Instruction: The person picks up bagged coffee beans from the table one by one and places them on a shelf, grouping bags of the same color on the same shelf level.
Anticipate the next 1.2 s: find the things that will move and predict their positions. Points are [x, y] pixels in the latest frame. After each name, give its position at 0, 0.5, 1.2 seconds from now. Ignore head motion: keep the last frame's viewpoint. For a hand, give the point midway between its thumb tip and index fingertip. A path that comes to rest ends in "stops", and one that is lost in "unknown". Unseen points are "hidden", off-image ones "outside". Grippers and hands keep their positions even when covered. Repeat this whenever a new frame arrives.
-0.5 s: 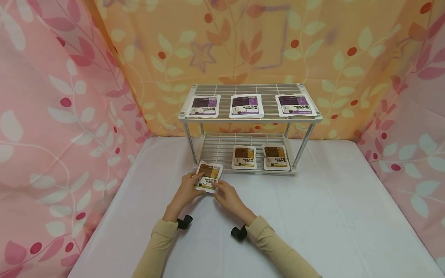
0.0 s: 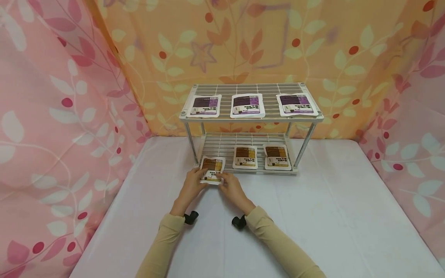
yellow and brown coffee bag: [212, 170] [214, 162] [215, 157]
left hand: [206, 178] [207, 171] [208, 164]
right hand: [216, 181] [217, 173] [218, 166]

